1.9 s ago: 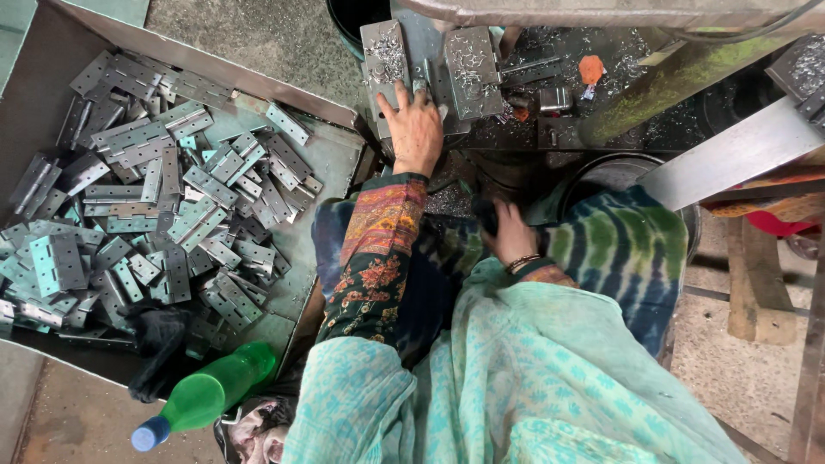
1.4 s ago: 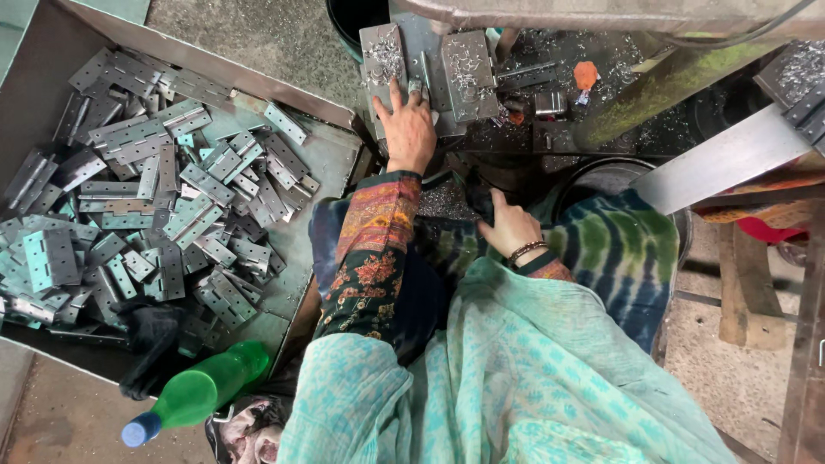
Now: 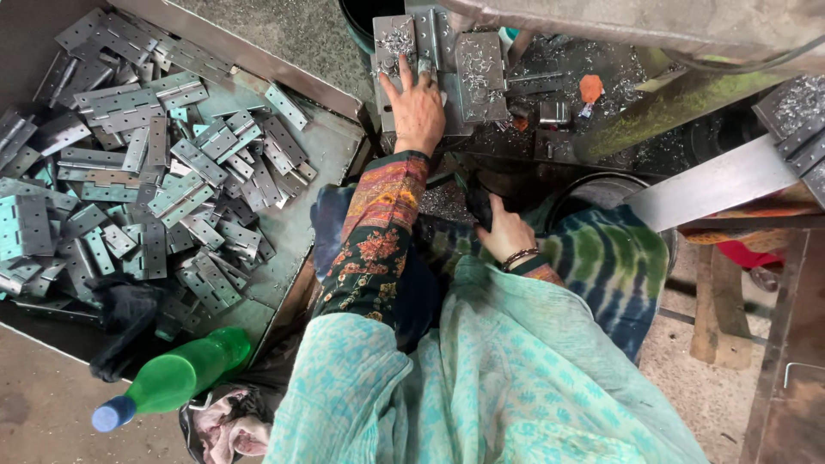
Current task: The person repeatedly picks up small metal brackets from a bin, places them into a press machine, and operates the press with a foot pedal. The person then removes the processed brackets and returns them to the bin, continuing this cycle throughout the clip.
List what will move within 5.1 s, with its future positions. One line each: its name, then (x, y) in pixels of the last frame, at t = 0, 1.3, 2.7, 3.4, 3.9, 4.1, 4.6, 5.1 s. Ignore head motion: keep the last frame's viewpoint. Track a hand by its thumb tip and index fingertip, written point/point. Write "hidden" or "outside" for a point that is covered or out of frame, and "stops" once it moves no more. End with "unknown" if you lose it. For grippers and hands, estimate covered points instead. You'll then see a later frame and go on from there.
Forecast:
steel hinge: hidden (239, 170) (440, 97) (432, 58) (433, 51) (431, 55) (430, 42) (432, 48)
left hand: (433, 100)/(429, 84) (276, 183)/(233, 169) (438, 138)/(435, 116) (437, 112)/(427, 99) (429, 106)/(428, 89) (434, 105)/(430, 88) (429, 92)/(426, 80) (429, 96)/(426, 82)

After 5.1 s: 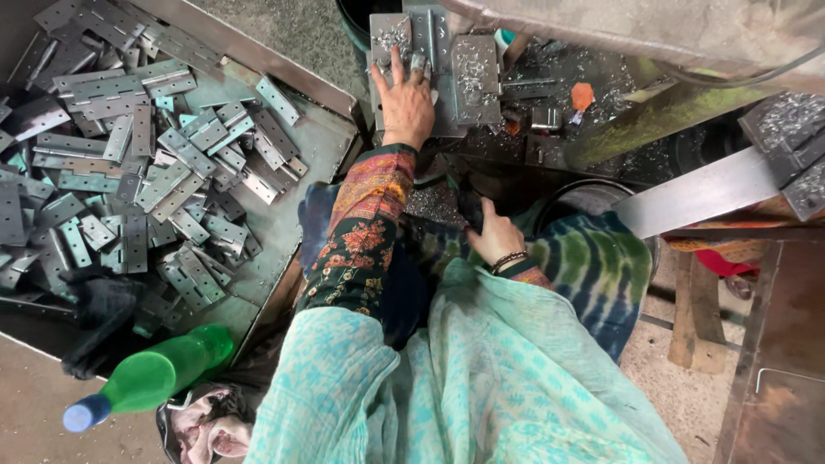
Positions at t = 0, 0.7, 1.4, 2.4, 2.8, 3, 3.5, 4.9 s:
black-grip machine lever: (470, 210) (469, 201) (477, 192) (466, 156) (466, 217) (466, 220) (470, 206) (473, 212)
steel hinge: hidden hidden hidden (435, 88) (436, 84) (434, 85) (436, 48) (436, 30)
left hand: (426, 93)/(423, 79) (428, 93)/(424, 77) (429, 123)/(435, 102) (439, 124)/(428, 112) (429, 118)/(424, 106) (430, 114)/(426, 102) (431, 99)/(429, 83) (445, 90)/(432, 76)
right hand: (469, 231)/(486, 198) (469, 225)/(486, 194) (472, 201)/(488, 181) (462, 167)/(466, 135) (458, 227)/(476, 199) (460, 231)/(478, 200) (460, 224)/(480, 196) (468, 224)/(487, 197)

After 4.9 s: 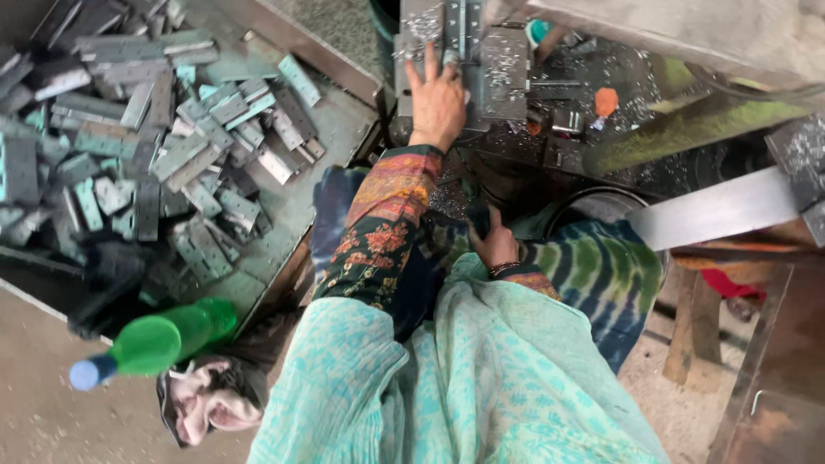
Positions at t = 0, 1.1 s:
black-grip machine lever: (478, 218) (496, 194)
steel hinge: (463, 34) (468, 13)
left hand: (465, 94)/(454, 79) (306, 193)/(303, 184)
right hand: (471, 230)/(493, 205) (485, 212)/(504, 181)

